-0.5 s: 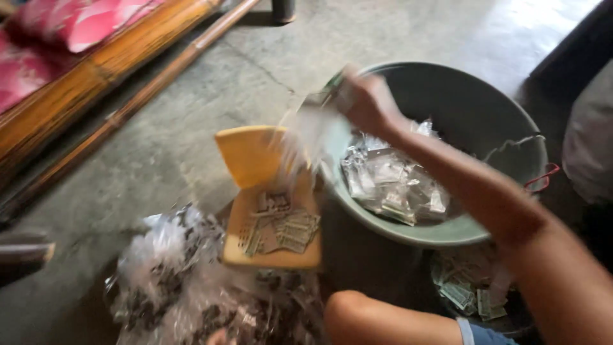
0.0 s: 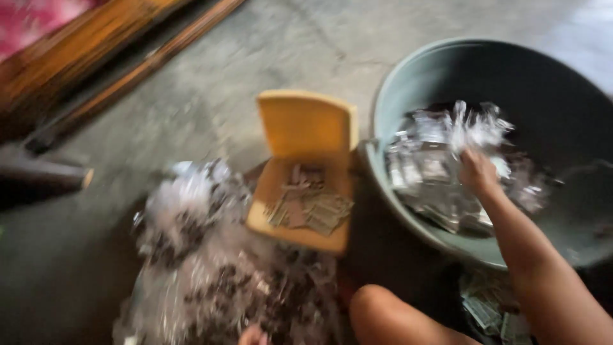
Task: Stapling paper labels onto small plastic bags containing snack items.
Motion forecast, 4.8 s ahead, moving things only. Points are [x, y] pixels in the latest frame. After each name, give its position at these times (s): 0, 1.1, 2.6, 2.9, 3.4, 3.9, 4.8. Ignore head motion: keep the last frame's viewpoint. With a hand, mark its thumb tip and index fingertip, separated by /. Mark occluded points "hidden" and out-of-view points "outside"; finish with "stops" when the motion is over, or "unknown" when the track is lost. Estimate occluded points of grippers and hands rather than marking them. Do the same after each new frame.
green and white stapler: hidden [299, 238] [203, 285] [176, 308] [166, 327] [174, 295] [260, 200]
folded paper label: hidden [292, 254] [179, 305] [142, 344] outside outside [229, 228]
small clear snack bag: hidden hidden [185, 324] outside outside outside [221, 241]
right hand: [462, 161]/[465, 154] [305, 246]/[297, 235] [196, 295]/[198, 285] [166, 322]/[161, 307] outside [144, 315]/[145, 296] [239, 221]/[241, 207]

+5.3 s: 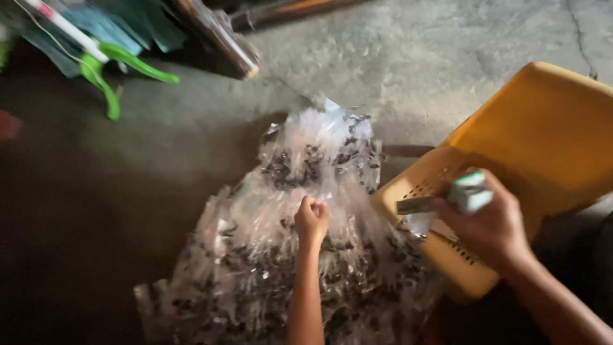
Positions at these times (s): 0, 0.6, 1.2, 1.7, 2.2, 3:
green and white stapler: [469, 194] [386, 225] [394, 240] [419, 232] [448, 207] [462, 193]
folded paper label: [417, 205] [342, 243] [356, 257] [369, 269] [375, 227] [401, 199]
small clear snack bag: [418, 224] [350, 273] [353, 295] [376, 298] [377, 268] [401, 221]
small clear snack bag: [324, 192] [340, 280] [347, 302] [373, 300] [373, 273] [398, 223]
left hand: [322, 202]/[317, 203] [347, 317]/[323, 306] [341, 294]/[340, 279] [356, 266]/[350, 265] [360, 233]/[359, 224] [295, 199]/[292, 206]
right hand: [435, 203]/[447, 188] [363, 234]/[373, 221] [355, 269]/[363, 249] [387, 225]/[390, 218] [414, 209]/[412, 197] [434, 207]/[442, 192]

